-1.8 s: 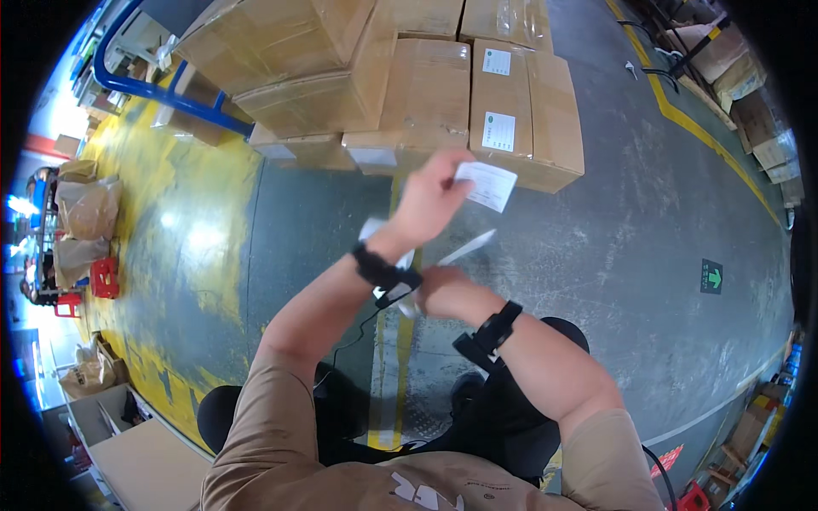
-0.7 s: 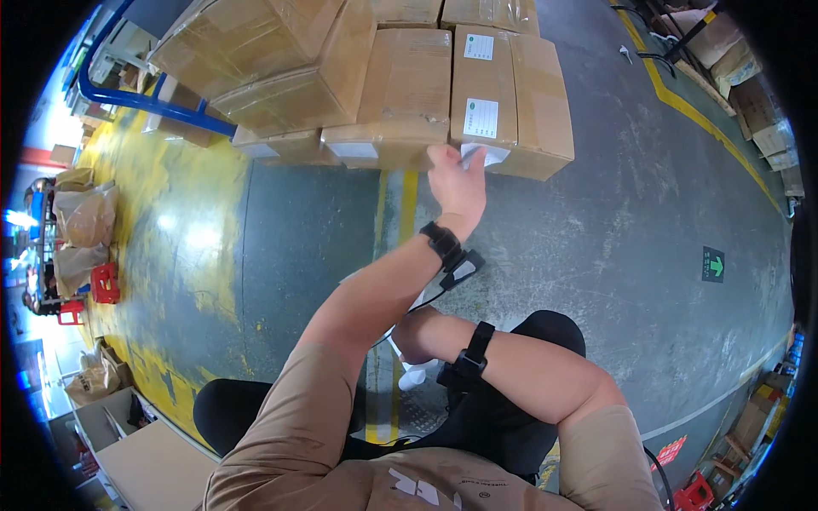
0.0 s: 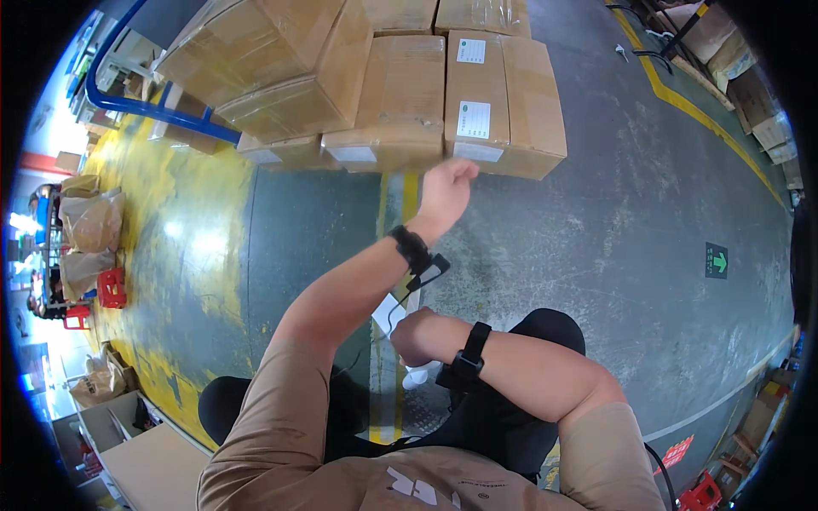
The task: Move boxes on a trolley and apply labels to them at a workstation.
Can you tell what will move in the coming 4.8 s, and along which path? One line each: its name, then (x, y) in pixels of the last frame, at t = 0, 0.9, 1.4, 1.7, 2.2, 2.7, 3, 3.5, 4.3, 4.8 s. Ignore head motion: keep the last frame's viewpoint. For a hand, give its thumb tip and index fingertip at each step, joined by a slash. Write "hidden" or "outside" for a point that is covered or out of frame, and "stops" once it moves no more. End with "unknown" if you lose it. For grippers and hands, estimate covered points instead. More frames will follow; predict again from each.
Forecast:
white printed label: hidden hidden (359, 245) (344, 242) (327, 214) (348, 222) (347, 222) (252, 126) (266, 114) (255, 116)
white label backing strip: (399, 327) (388, 316) (367, 280) (347, 274) (331, 256) (347, 249) (347, 252) (361, 244) (366, 253) (364, 256)
left hand: (461, 173)/(469, 168) (412, 211)/(420, 213) (242, 180)/(248, 189) (163, 147)/(162, 142) (322, 214)/(323, 184) (336, 235)/(341, 219) (338, 225)/(339, 216) (258, 129)/(246, 116) (264, 119)/(254, 126) (249, 118)/(259, 114)
right hand: (415, 355)/(413, 351) (406, 316)/(406, 312) (377, 246)/(368, 234) (369, 246)/(359, 236) (359, 228)/(351, 205) (395, 195)/(373, 200) (400, 195)/(379, 205) (418, 195)/(404, 207) (409, 201)/(399, 207) (404, 205)/(395, 207)

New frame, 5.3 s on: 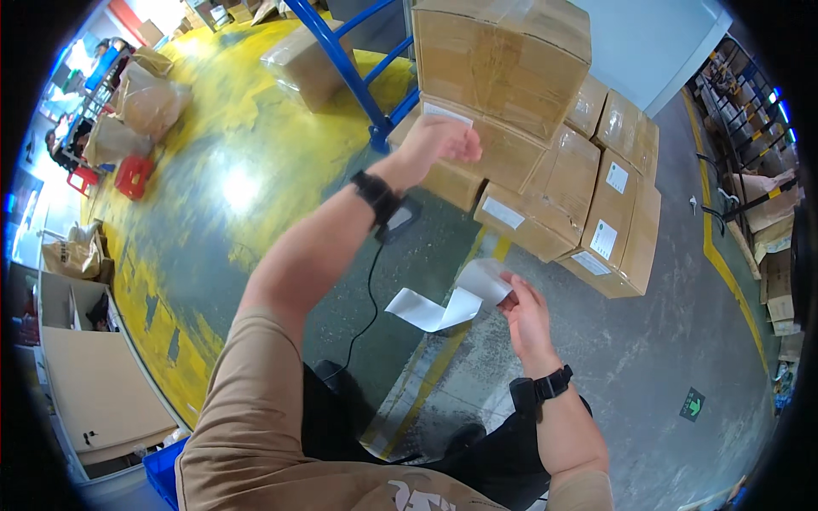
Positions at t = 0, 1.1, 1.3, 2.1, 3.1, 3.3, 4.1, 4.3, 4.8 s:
white printed label: hidden (479, 290) (474, 296) (639, 462) outside outside hidden hidden hidden
white label backing strip: (461, 303) (452, 307) (452, 312) (546, 492) outside outside hidden hidden hidden
blue trolley loaded with boxes: (367, 74) (370, 66) (370, 63) (363, 97) (366, 345) (375, 386) outside stops
left hand: (456, 127)/(472, 136) (303, 11)/(299, 13) outside/(318, 4) (333, 160)/(329, 156) outside outside unknown
right hand: (517, 279)/(504, 275) (498, 302)/(485, 304) (489, 315)/(479, 314) (657, 505)/(643, 502) unknown

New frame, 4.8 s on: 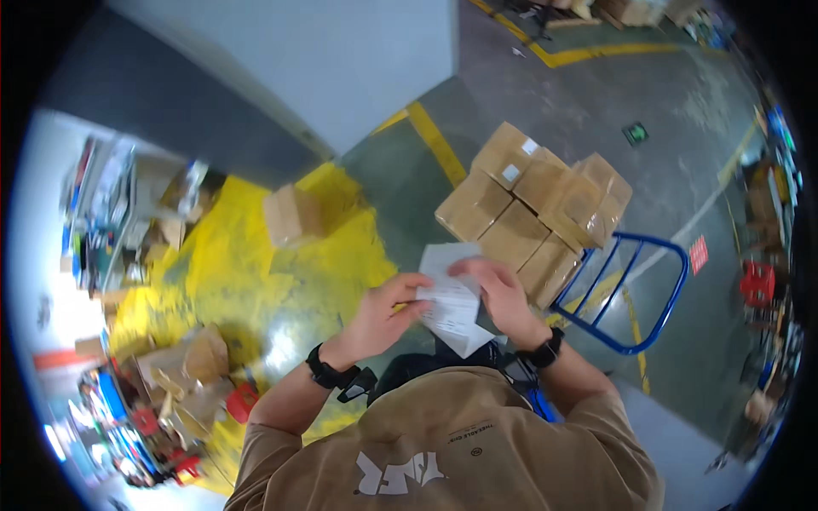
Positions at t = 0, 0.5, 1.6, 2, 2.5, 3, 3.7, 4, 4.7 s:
white printed label: (450, 271) (446, 259) (437, 252) (444, 239) (444, 230) stops
white printed label: hidden hidden hidden hidden hidden hidden hidden (463, 278) (472, 293)
white label backing strip: (452, 304) (434, 279) (409, 307) (426, 294) (431, 296) (432, 296) (434, 295) (446, 293) (460, 296)
left hand: (426, 307)/(430, 286) (423, 266)/(422, 260) (434, 251)/(434, 236) (444, 235)/(440, 222) (447, 224)/(440, 215) (449, 221)/(441, 214) (446, 227)/(451, 229) (459, 254)/(464, 253) (468, 287)/(471, 283)
right hand: (479, 266)/(460, 264) (475, 262)/(454, 263) (407, 309)/(406, 307) (433, 292)/(432, 290) (436, 290)/(436, 288) (437, 293)/(438, 290) (439, 293)/(439, 290) (458, 288)/(456, 283) (491, 289)/(482, 285)

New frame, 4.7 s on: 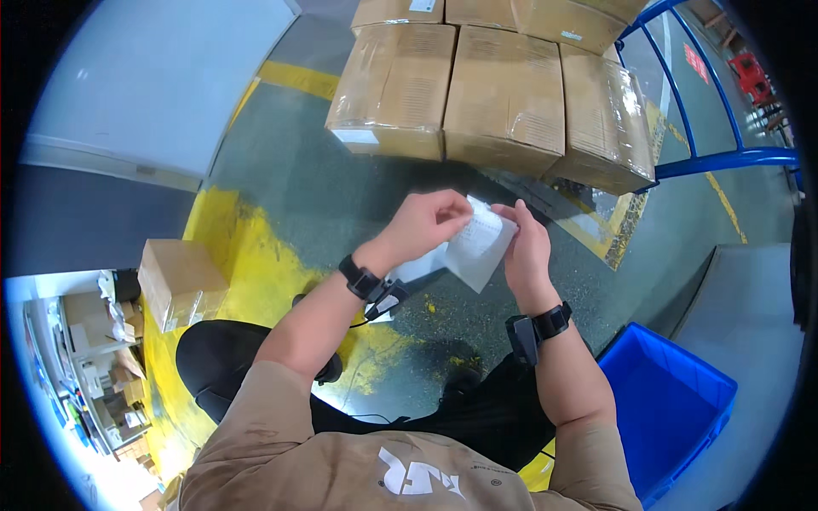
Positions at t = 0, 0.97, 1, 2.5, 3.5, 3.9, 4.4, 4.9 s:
white printed label: (483, 226) (476, 154) (475, 153) (475, 144) stops
white printed label: hidden hidden hidden (508, 221) (528, 223) (531, 214) (526, 217) (544, 186)
white label backing strip: (463, 257) (481, 246) (481, 246) (486, 245) (490, 249) (492, 249) (490, 252) (495, 291)
left hand: (468, 227)/(470, 215) (468, 147)/(448, 144) (467, 145)/(447, 143) (483, 169)/(494, 166) (508, 209)/(511, 197) (508, 203)/(508, 198) (501, 198)/(501, 194) (519, 164)/(523, 162)
right hand: (519, 203)/(495, 208) (499, 240)/(496, 229) (498, 239)/(495, 229) (510, 233)/(505, 222) (527, 223)/(552, 199) (524, 226)/(556, 196) (518, 230)/(554, 197) (529, 250)/(539, 212)

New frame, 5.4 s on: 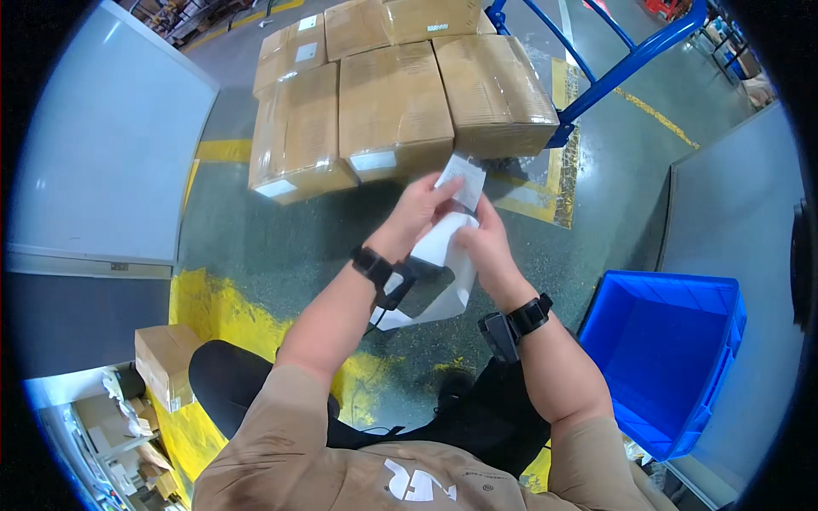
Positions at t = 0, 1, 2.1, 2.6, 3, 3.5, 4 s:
white printed label: (461, 181) (488, 142) stops
white label backing strip: (444, 272) (430, 312) (423, 310) (423, 311) (418, 309) (410, 310) (394, 326)
left hand: (459, 181)/(460, 180) (485, 150)/(487, 151) (489, 142)/(502, 140) (477, 147)/(484, 148) (491, 136)/(502, 135) (497, 144)/(506, 137) (438, 247)/(457, 245)
right hand: (461, 235)/(456, 188) (453, 324)/(457, 318) (445, 318)/(450, 313) (433, 315)/(445, 309) (429, 315)/(440, 308) (428, 316)/(435, 308) (402, 314)/(405, 316)

